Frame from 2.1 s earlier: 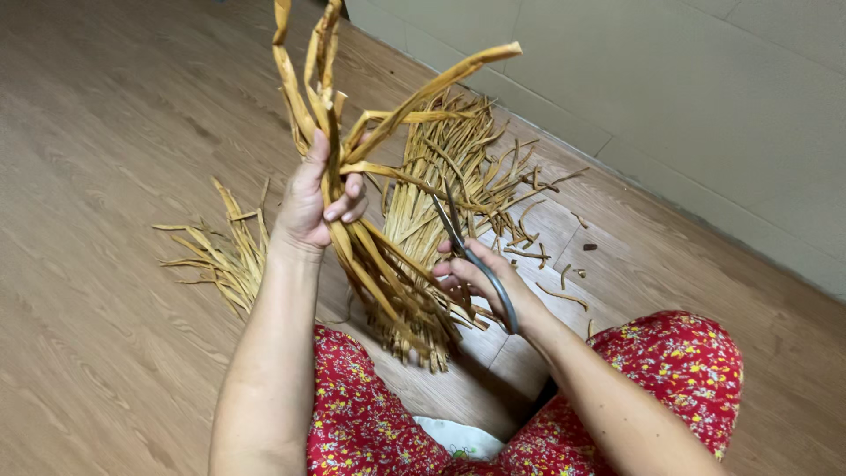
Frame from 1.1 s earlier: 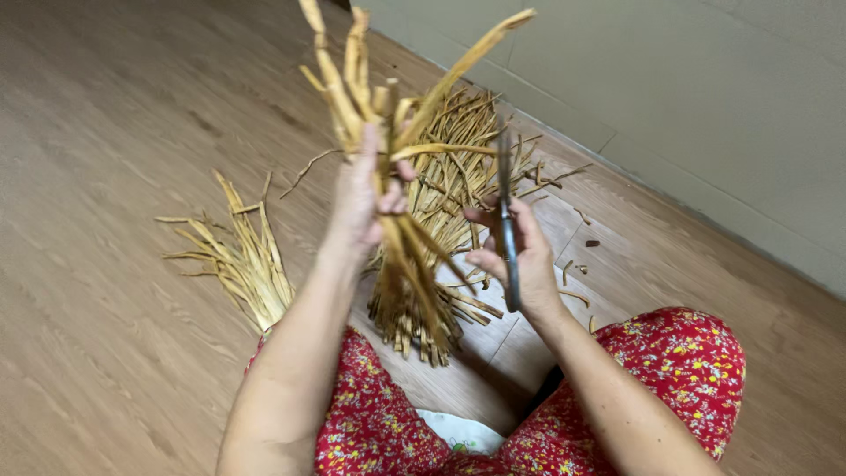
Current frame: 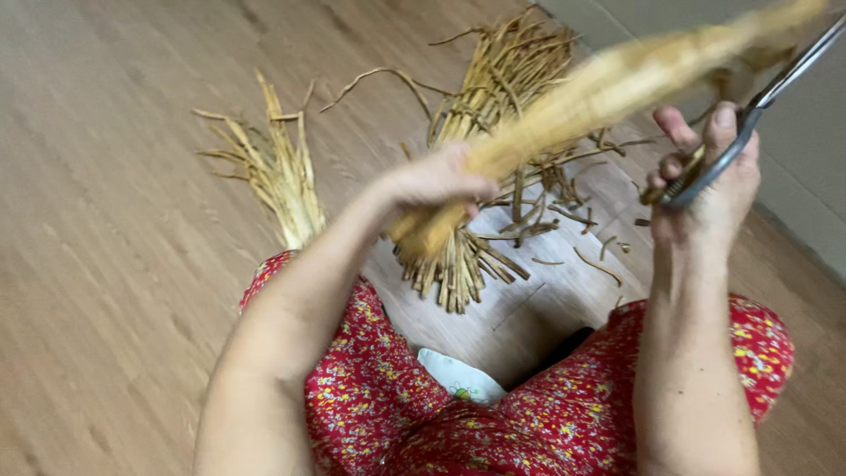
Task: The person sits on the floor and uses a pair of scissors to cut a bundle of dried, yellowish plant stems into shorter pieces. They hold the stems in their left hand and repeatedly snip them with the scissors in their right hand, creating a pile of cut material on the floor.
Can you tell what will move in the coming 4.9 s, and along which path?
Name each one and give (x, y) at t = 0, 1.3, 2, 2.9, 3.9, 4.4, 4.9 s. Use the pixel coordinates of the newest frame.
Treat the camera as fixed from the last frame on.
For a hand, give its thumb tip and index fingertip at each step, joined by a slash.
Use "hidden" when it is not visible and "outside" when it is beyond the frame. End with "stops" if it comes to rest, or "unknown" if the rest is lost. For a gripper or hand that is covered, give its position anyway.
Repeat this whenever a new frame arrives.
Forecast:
metal scissors: (751, 116) (671, 112) (647, 130) (605, 144) (703, 142) (712, 141) (689, 142)
bundle of dried yellow stems: (555, 122) (307, 219) hidden hidden hidden hidden hidden
single dried stem: hidden (365, 140) (353, 138) (593, 84) (528, 154) hidden hidden
left hand: (497, 190)/(505, 177) (323, 271)/(301, 270) (353, 158)/(359, 133) (608, 49)/(611, 48) (523, 179)/(514, 171) (437, 110)/(436, 87) (418, 198)/(398, 193)
right hand: (726, 110)/(719, 116) (668, 127)/(654, 122) (635, 142)/(627, 131) (560, 171)/(584, 148) (654, 158)/(671, 148) (660, 157)/(679, 146) (642, 159)/(660, 147)

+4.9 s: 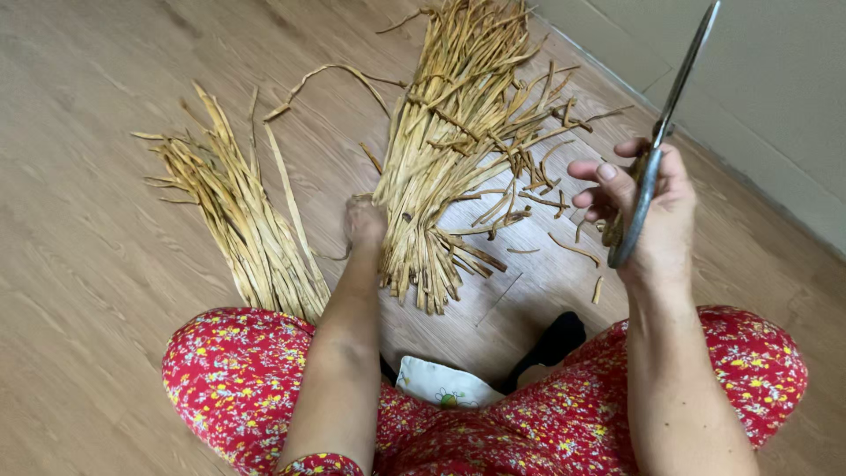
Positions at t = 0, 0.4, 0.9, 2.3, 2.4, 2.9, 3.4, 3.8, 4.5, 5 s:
metal scissors: (654, 145) (667, 146) (664, 140) (509, 159) (489, 177) (490, 200) (658, 120) (679, 124) (669, 132) (735, 126)
thick bundle of dried yellow stems: hidden (407, 191) (410, 191) (461, 175) (466, 175) (492, 175) (551, 169) (510, 190) (499, 202) (491, 194)
left hand: (386, 206)/(364, 202) (414, 225)/(387, 215) (420, 219)/(406, 217) (457, 122)/(473, 130) (464, 126)/(495, 142) (455, 116)/(530, 158) (533, 235)/(537, 110) (524, 187)/(524, 201) (526, 203)/(530, 203) (514, 192)/(519, 195)
right hand: (607, 165)/(625, 151) (616, 165)/(632, 152) (614, 163)/(631, 148) (481, 214)/(520, 123) (480, 221)/(493, 135) (489, 212)/(500, 166) (595, 160)/(596, 125) (625, 129)/(636, 108) (598, 144)/(651, 101) (653, 129)/(695, 101)

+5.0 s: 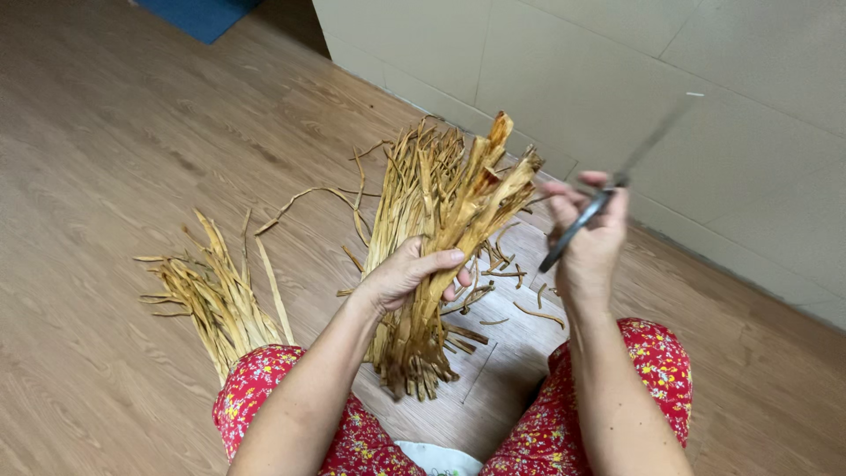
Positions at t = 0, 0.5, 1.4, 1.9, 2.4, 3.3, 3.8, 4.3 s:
metal scissors: (608, 192) (617, 202) (586, 199) (541, 215) (538, 218) (533, 244) stops
thick bundle of dried yellow stems: (443, 258) (442, 263) (459, 271) (436, 260) (471, 276) (392, 240) (402, 244) (400, 245)
left hand: (459, 254)/(466, 257) (468, 260)/(471, 252) (478, 283)/(483, 256) (455, 246)/(462, 250) (476, 266)/(472, 221) (417, 214)/(418, 218) (422, 216)/(432, 222) (430, 223)/(429, 226)
right hand: (553, 199)/(579, 176) (545, 203)/(585, 185) (528, 209)/(562, 174) (519, 219)/(513, 211) (489, 236)/(486, 229) (506, 270)/(518, 218) (517, 266)/(521, 242) (512, 281)/(519, 233)

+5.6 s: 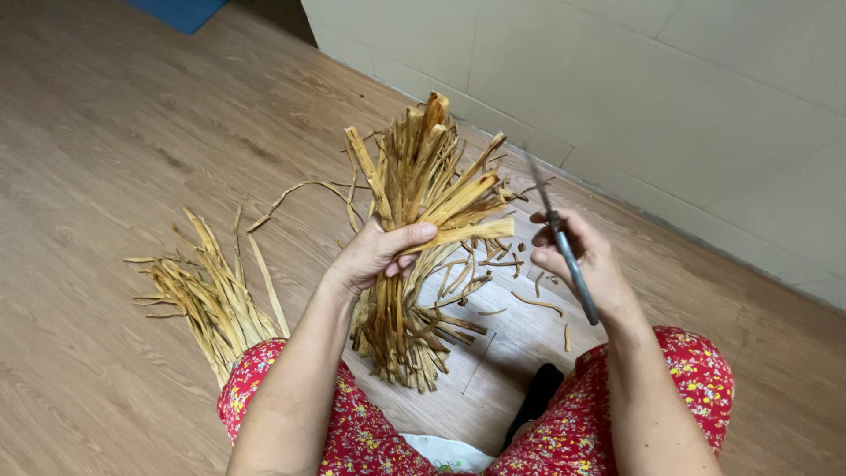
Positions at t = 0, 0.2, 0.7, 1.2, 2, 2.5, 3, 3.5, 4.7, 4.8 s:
metal scissors: (555, 227) (550, 231) (534, 244) (536, 244) (533, 246) (535, 248) (535, 247) (568, 227) (558, 241) (577, 225)
thick bundle of dried yellow stems: (399, 246) (401, 246) (396, 241) (392, 242) (378, 237) (387, 243) (387, 241) (382, 240) (427, 264) (422, 256)
left hand: (434, 229)/(426, 236) (433, 226)/(430, 237) (425, 211)/(423, 230) (430, 222)/(424, 229) (417, 219)/(411, 219) (429, 228)/(417, 232) (428, 225)/(419, 225) (420, 229)/(411, 233) (458, 260)/(448, 252) (454, 251)/(446, 237)
right hand: (530, 255)/(534, 222) (526, 261)/(528, 224) (518, 281)/(516, 242) (519, 286)/(522, 234) (522, 285)/(524, 247) (519, 286)/(523, 245) (521, 282)/(526, 249) (540, 253)/(551, 219) (528, 257)/(539, 219) (542, 254)/(551, 220)

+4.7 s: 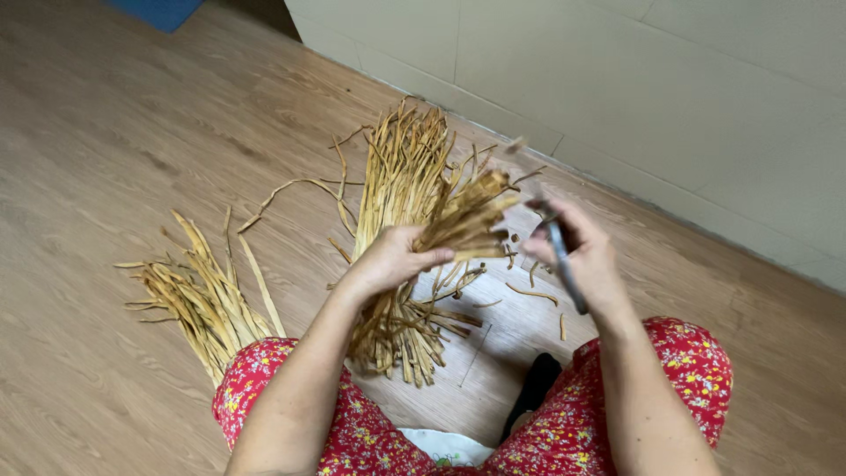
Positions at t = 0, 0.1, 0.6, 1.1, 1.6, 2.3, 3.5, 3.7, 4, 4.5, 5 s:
metal scissors: (551, 231) (571, 214) (529, 238) (526, 234) (521, 237) (522, 235) (506, 216) (520, 205) (639, 185) (549, 235) (493, 256)
thick bundle of dried yellow stems: (420, 258) (415, 249) (412, 245) (409, 245) (413, 244) (415, 246) (475, 256) (483, 251) (531, 222) (426, 230) (349, 217)
left hand: (452, 253)/(442, 244) (447, 244)/(439, 230) (444, 237)/(435, 221) (440, 234)/(431, 221) (431, 243)/(432, 224) (444, 240)/(443, 223) (483, 283)/(484, 266) (494, 275)/(486, 252) (511, 266)/(519, 275) (375, 170)/(379, 163) (291, 142)/(304, 125)
right hand: (522, 248)/(533, 209) (536, 244)/(544, 210) (508, 272)/(518, 227) (505, 266)/(518, 236) (498, 270)/(514, 232) (498, 265)/(517, 240) (465, 249)/(488, 199) (473, 231)/(496, 197) (564, 190)/(574, 181) (477, 267)/(492, 233) (448, 293)/(446, 286)

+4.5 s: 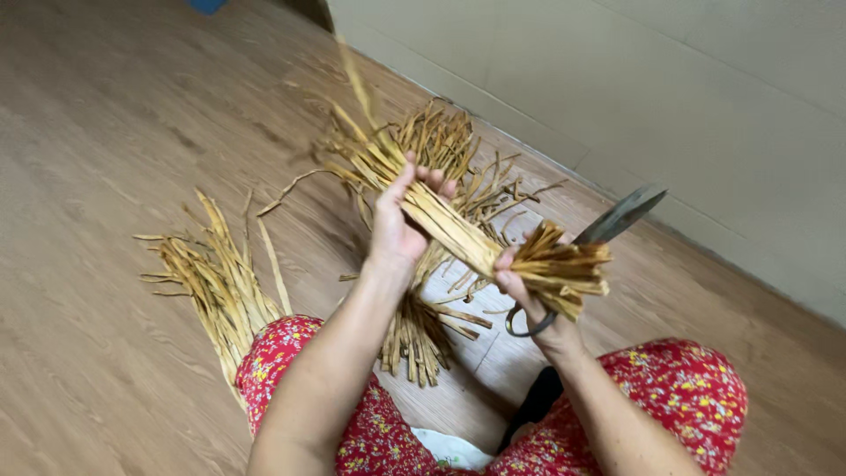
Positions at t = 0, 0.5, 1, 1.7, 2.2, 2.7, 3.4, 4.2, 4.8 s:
metal scissors: (579, 249) (516, 263) (608, 216) (517, 240) (509, 243) (506, 243) (510, 252) (519, 255) (518, 260)
thick bundle of dried yellow stems: (452, 231) (376, 212) (343, 186) (407, 217) (411, 224) (412, 227) (412, 229) (404, 224) (404, 225)
left hand: (406, 166)/(410, 160) (326, 132)/(340, 117) (342, 142)/(366, 141) (431, 202)/(425, 208) (438, 217)/(435, 210) (443, 227)/(439, 222) (444, 229)/(443, 224) (426, 206)/(415, 228) (428, 213)/(413, 231)
right hand: (502, 274)/(519, 241) (467, 296)/(465, 289) (582, 228)/(595, 212) (512, 283)/(521, 222) (509, 286)/(518, 232) (511, 282)/(515, 232) (502, 291)/(511, 241) (519, 295)/(518, 248) (518, 300)/(518, 253)

